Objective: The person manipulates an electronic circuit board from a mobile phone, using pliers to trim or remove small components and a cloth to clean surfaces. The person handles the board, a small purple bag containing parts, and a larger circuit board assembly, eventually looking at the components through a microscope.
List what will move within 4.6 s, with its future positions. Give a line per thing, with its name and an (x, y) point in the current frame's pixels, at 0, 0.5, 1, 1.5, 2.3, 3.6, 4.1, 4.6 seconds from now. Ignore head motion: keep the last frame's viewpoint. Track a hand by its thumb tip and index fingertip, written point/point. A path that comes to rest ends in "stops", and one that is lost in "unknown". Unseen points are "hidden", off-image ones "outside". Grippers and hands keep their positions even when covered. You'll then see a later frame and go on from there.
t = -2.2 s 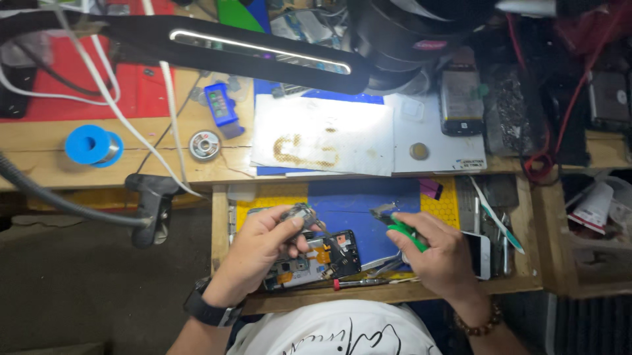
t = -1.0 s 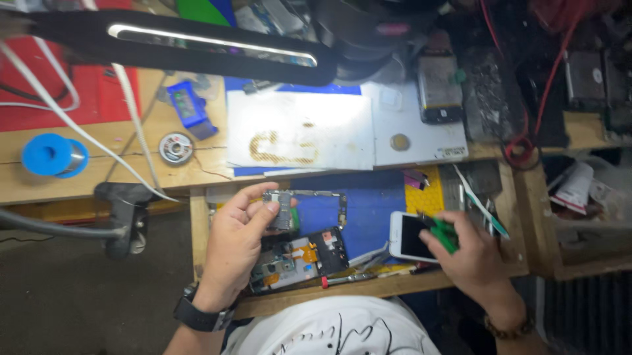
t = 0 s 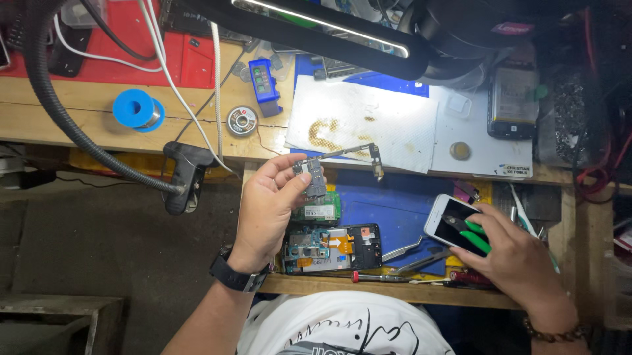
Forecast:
small phone logic board with thin arm: (311, 177) (330, 181) (338, 177) (341, 178) (327, 176) stops
green-handled cutting pliers: (468, 233) (439, 236) (376, 217) (385, 213) (388, 217) (377, 203) (371, 207) (371, 209)
left hand: (307, 177)/(307, 158) (328, 185)/(327, 162) (332, 179)/(324, 161) (338, 182)/(331, 160) (325, 180)/(317, 162) (331, 179)/(323, 158) (326, 173)/(319, 160) (328, 176)/(315, 166)
right hand: (452, 249)/(473, 220) (425, 246)/(441, 221) (367, 228)/(384, 201) (376, 227)/(395, 195) (378, 231)/(397, 199) (369, 214)/(383, 189) (366, 219)/(379, 187) (365, 221)/(381, 188)

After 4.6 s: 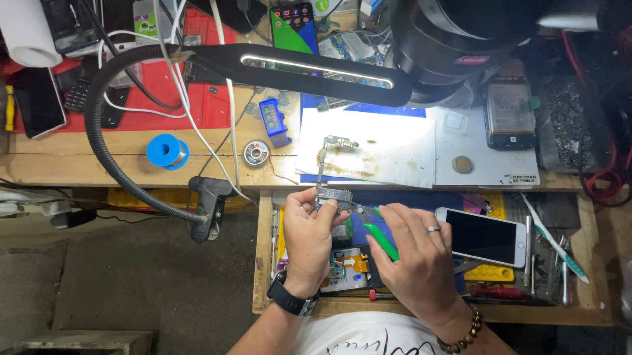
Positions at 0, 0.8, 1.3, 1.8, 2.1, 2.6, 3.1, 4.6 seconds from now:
small phone logic board with thin arm: (334, 198) (338, 203) (341, 205) (340, 207) (341, 208) (339, 208) (341, 214) (292, 240)
green-handled cutting pliers: (375, 229) (377, 228) (379, 227) (382, 229) (382, 231) (382, 232) (382, 233) (398, 236)
left hand: (333, 200)/(321, 191) (338, 209)/(324, 206) (342, 212)/(328, 210) (341, 213)/(327, 211) (340, 214)/(326, 210) (339, 214)/(326, 209) (339, 221)/(323, 215) (290, 246)/(290, 225)
right hand: (371, 241)/(382, 209) (370, 239)/(383, 208) (371, 239)/(389, 206) (377, 236)/(388, 209) (376, 236)/(387, 214) (374, 239)/(386, 210) (379, 241)/(387, 213) (388, 245)/(394, 224)

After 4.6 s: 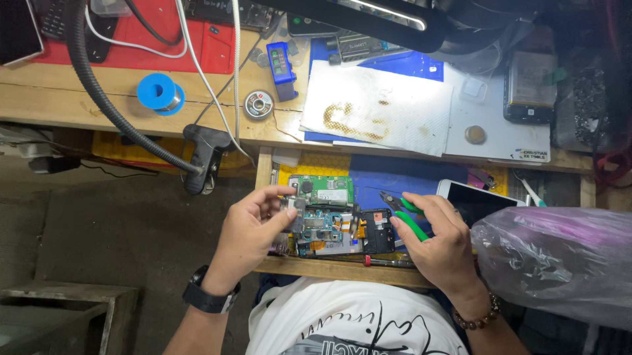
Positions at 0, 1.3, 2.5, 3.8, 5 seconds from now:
green-handled cutting pliers: (406, 212) (373, 185) hidden (388, 184) (388, 184)
green circuit board assembly: (322, 189) (322, 189) (353, 185) (366, 248) (384, 226)
teal phone motherboard with metal shields: (320, 227) (317, 231) (326, 242) (311, 241) (334, 223)
left hand: (293, 213)/(295, 191) (319, 250)/(302, 208) (323, 254)/(312, 235) (321, 250)/(316, 229) (348, 225)/(362, 202)
right hand: (397, 220)/(406, 198) (366, 196)/(377, 168) (353, 205)/(350, 173) (377, 259)/(365, 241) (400, 236)/(384, 215)

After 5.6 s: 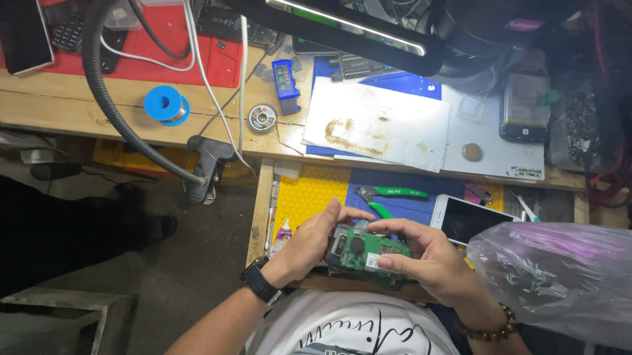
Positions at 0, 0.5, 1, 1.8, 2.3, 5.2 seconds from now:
green circuit board assembly: (367, 252) (390, 235) (400, 235) (393, 244) (392, 242) (384, 226)
smartphone with lit green and blue screen: (314, 45) (314, 45) (314, 45) outside outside hidden
left hand: (342, 208)/(372, 220) (378, 201)/(373, 195) (339, 89)/(312, 111) outside outside unknown
right hand: (381, 263)/(368, 232) (392, 236)/(384, 207) (413, 242)/(407, 212) (402, 249)/(395, 222) (401, 250)/(395, 222) (394, 230)/(390, 205)

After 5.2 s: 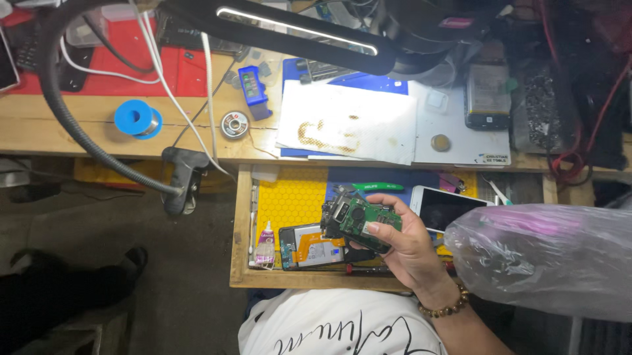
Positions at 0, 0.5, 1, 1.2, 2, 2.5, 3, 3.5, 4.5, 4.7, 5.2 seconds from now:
green circuit board assembly: (363, 221) (369, 216) (380, 209) (374, 216) (520, 240) outside outside outside outside stops
translucent plastic bag with purple contents: (541, 256) (541, 256) (541, 256) (541, 256) (541, 256) outside (488, 268) (499, 267) (585, 239) (577, 236) (562, 245)
right hand: (372, 224)/(369, 201) (378, 223)/(374, 195) (383, 216)/(382, 188) (377, 226)/(369, 192) (520, 261)/(517, 208) outside outside outside outside outside (542, 317)/(571, 281)

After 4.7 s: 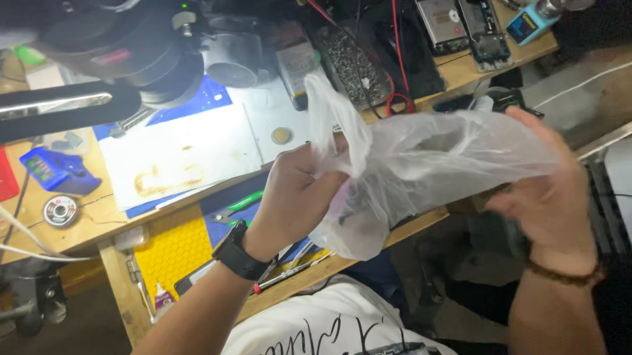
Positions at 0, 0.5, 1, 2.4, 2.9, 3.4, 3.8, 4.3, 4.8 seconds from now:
translucent plastic bag with purple contents: (415, 173) (384, 198) (411, 176) (426, 180) (437, 175) (426, 165) (483, 170) (399, 176) (399, 176)
large blue U-shaped circuit board: hidden hidden hidden (442, 210) (533, 244) (553, 237) (336, 196) (230, 183) (196, 192)
left hand: (344, 173)/(357, 146) (309, 284)/(326, 273) (350, 211)/(318, 200) (368, 260)/(361, 240) (371, 254)/(371, 230) (379, 193)/(387, 164) (360, 246)/(376, 225) (183, 212)/(195, 209) (121, 165)/(125, 151)
right hand: (470, 192)/(505, 125) (393, 271)/(393, 232) (413, 219)/(448, 158) (456, 198)/(461, 186) (506, 228)/(515, 215) (545, 166)/(536, 165) (356, 161)/(352, 162) (250, 159)/(256, 153) (269, 193)/(269, 188)

